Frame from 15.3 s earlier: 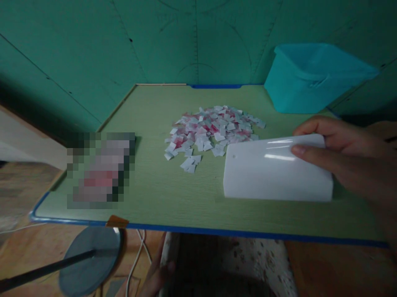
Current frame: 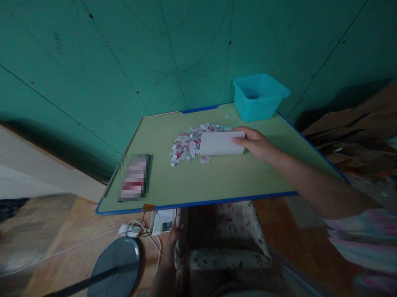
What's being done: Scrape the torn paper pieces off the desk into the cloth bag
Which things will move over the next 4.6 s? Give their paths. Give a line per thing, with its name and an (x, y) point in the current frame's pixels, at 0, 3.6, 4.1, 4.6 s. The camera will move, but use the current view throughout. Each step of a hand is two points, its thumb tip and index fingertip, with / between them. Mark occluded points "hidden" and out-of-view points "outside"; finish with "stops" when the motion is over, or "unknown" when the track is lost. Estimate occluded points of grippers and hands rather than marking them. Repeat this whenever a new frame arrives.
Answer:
white plastic scraper: (222, 143) (211, 173) (209, 182) (209, 178)
small clump of torn paper pieces: (205, 159) (201, 193) (206, 204) hidden
right hand: (233, 140)/(229, 135) (220, 167)/(219, 164) (218, 175)/(216, 172) (220, 170)/(216, 166)

